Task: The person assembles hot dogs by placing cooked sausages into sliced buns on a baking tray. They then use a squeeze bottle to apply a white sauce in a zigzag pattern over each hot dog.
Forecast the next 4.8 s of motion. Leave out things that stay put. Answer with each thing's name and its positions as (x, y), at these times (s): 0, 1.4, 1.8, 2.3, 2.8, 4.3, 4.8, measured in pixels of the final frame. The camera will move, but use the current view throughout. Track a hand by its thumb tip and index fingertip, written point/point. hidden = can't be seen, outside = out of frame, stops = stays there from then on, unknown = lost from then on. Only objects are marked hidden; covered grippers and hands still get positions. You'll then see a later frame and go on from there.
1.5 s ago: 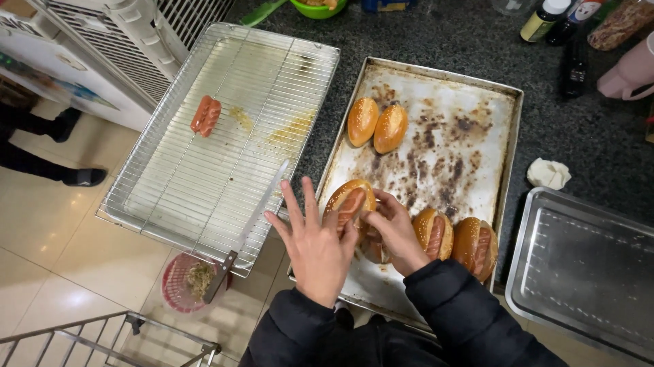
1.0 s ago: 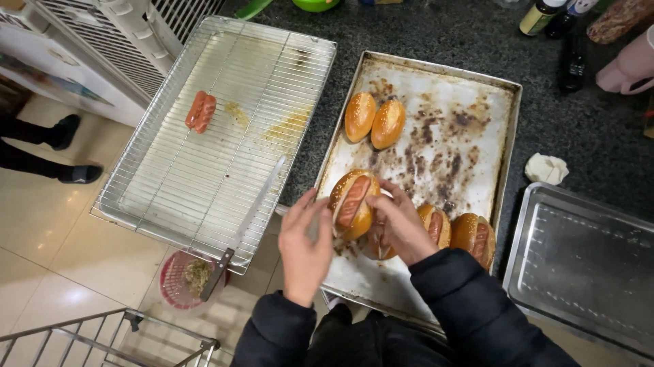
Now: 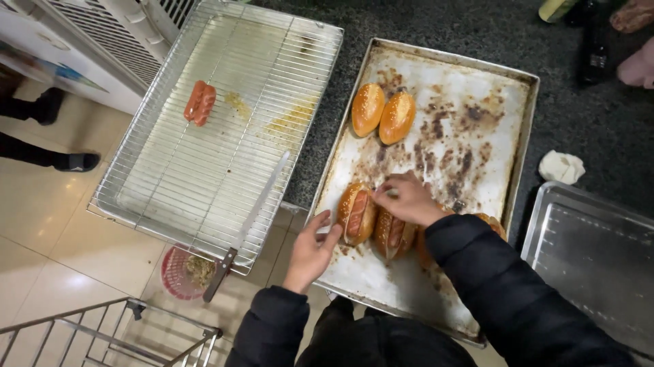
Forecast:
sesame bun: (396, 117) (388, 116) (390, 118) (380, 123) (361, 182) (398, 194) (452, 168)
cooked sausage: (205, 105) (214, 107) (229, 118) (232, 117) (354, 178) (399, 191) (454, 165)
left hand: (341, 226)/(329, 213) (216, 126)/(210, 127) (232, 137)/(223, 137) (232, 133)/(225, 133) (350, 194)/(349, 198) (374, 185)/(373, 176) (445, 156)/(427, 158)
right hand: (374, 195)/(378, 196) (387, 104)/(405, 116) (389, 106)/(413, 113) (398, 114)/(387, 121) (360, 184)/(372, 164) (409, 185)/(420, 174) (473, 163)/(473, 154)

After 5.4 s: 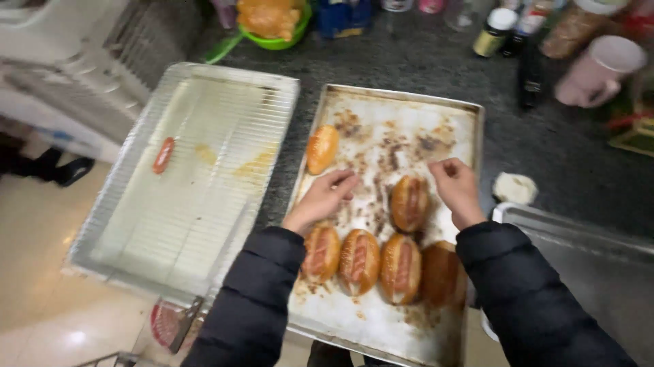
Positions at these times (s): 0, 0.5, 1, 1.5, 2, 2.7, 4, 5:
cooked sausage: (163, 155) (169, 154) (168, 153) (166, 154) (209, 177) (257, 216) (289, 221) (294, 223)
left hand: (355, 177)/(351, 175) (165, 169)/(161, 165) (169, 163)/(160, 162) (167, 167)/(161, 166) (210, 193)/(206, 190) (259, 231)/(253, 224) (284, 241)/(275, 226) (293, 244)/(287, 232)
right hand: (433, 164)/(434, 167) (332, 169)/(338, 161) (320, 158)/(327, 156) (305, 156)/(314, 157) (243, 194)/(225, 166) (298, 220)/(296, 205) (283, 217)/(292, 223) (284, 226)/(293, 220)

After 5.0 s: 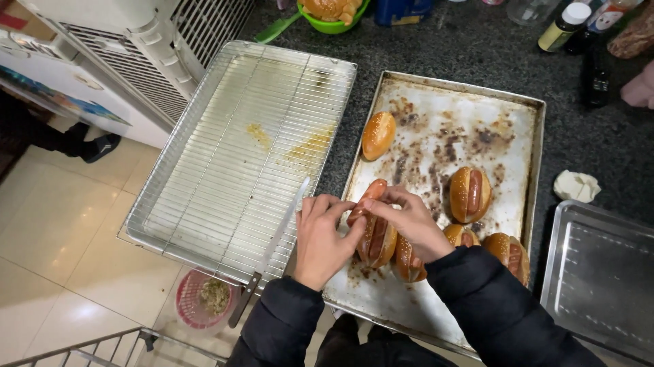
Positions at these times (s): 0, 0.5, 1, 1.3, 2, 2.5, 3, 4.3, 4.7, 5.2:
sesame bun: (378, 136) (378, 136) (378, 136) (378, 136) (375, 150) (368, 197) (389, 199) (419, 201) (419, 208) (443, 206)
cooked sausage: (368, 201) (361, 196) (325, 197) (317, 203) (328, 194) (369, 201) (355, 204) (389, 174) (389, 174) (383, 175)
left hand: (362, 223)/(354, 211) (358, 219)/(351, 210) (324, 213)/(321, 212) (316, 220)/(314, 222) (324, 211)/(322, 209) (370, 212)/(367, 212) (355, 226)/(348, 220) (421, 218)/(416, 168) (424, 216)/(417, 169) (378, 185)/(366, 183)
right hand: (359, 203)/(363, 199) (350, 198)/(355, 203) (399, 142)/(405, 143) (388, 122)/(407, 125) (380, 143)/(394, 138) (375, 207)/(381, 175) (396, 203)/(413, 179) (424, 210)/(439, 186) (430, 212)/(436, 188) (455, 203)/(470, 192)

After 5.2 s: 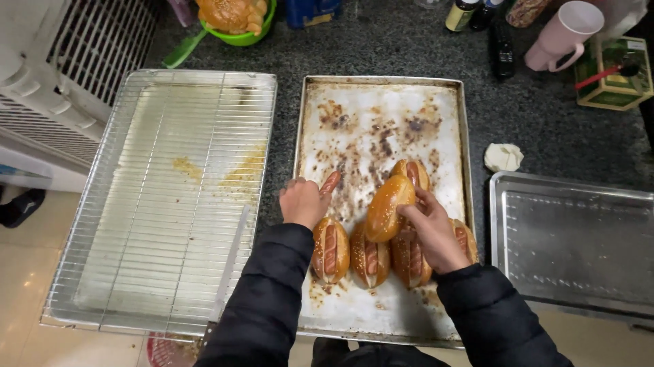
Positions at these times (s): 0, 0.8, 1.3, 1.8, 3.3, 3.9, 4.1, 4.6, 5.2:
sesame bun: (389, 208) (366, 212) (366, 212) (364, 211) (374, 189) stops
cooked sausage: (329, 185) (371, 213) (366, 215) (365, 213) (376, 189) stops
crumpled white tissue: (503, 157) (503, 157) (503, 157) (503, 157) (503, 157) (503, 157) (503, 157) (494, 158) (584, 140)
left hand: (326, 196)/(314, 196) (372, 225)/(367, 230) (370, 240)/(358, 231) (362, 234)/(351, 222) (383, 173)/(364, 154) (515, 191)/(518, 167) (499, 178)/(505, 158) (481, 154)/(481, 152) (588, 144)/(576, 151)
right hand: (397, 207)/(411, 189) (375, 217)/(382, 188) (382, 226)/(388, 193) (378, 222)/(386, 195) (427, 171)/(438, 152) (607, 209)/(605, 196) (651, 214)/(645, 201) (640, 186)/(632, 176) (595, 151)/(581, 140)

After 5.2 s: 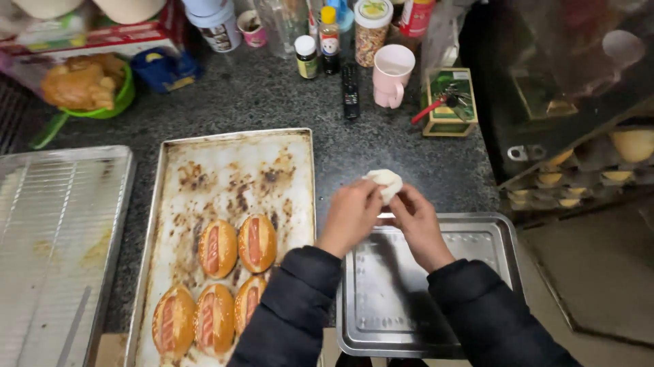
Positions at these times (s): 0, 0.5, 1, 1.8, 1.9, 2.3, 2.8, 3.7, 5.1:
crumpled white tissue: (383, 185) (437, 214) (342, 282) outside outside outside outside hidden hidden
left hand: (383, 190)/(381, 195) (445, 227)/(422, 229) (356, 314)/(357, 328) outside outside outside outside outside (361, 268)/(342, 231)
right hand: (391, 196)/(385, 184) (446, 220)/(431, 211) (343, 282)/(325, 287) outside outside outside outside outside (375, 243)/(343, 227)

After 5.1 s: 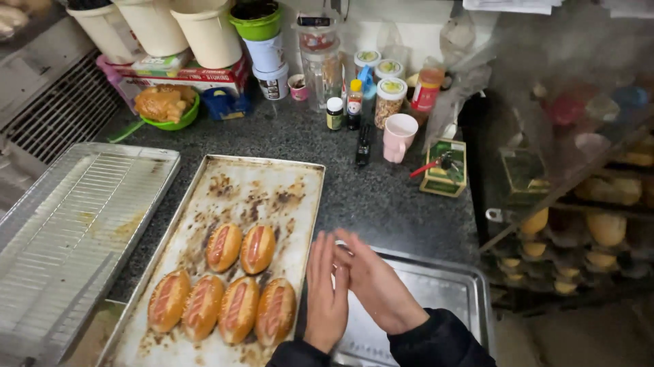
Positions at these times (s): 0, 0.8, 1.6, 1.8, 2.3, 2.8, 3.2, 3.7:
shiny steel tray: (419, 306) (419, 306) (401, 322) (398, 307) (396, 259) (392, 249) (389, 264) (395, 247)
left hand: (341, 269)/(333, 237) (385, 238)/(373, 209) (340, 299)/(315, 273) (339, 284)/(314, 257) (347, 243)/(325, 227) (348, 229)/(328, 214) (373, 152)/(364, 139) (430, 66)/(431, 68)
right hand: (352, 237)/(333, 231) (412, 200)/(378, 200) (488, 298)/(493, 311) (480, 285)/(483, 300) (465, 235)/(480, 250) (460, 223)/(475, 240) (461, 238)/(477, 244) (463, 243)/(478, 254)

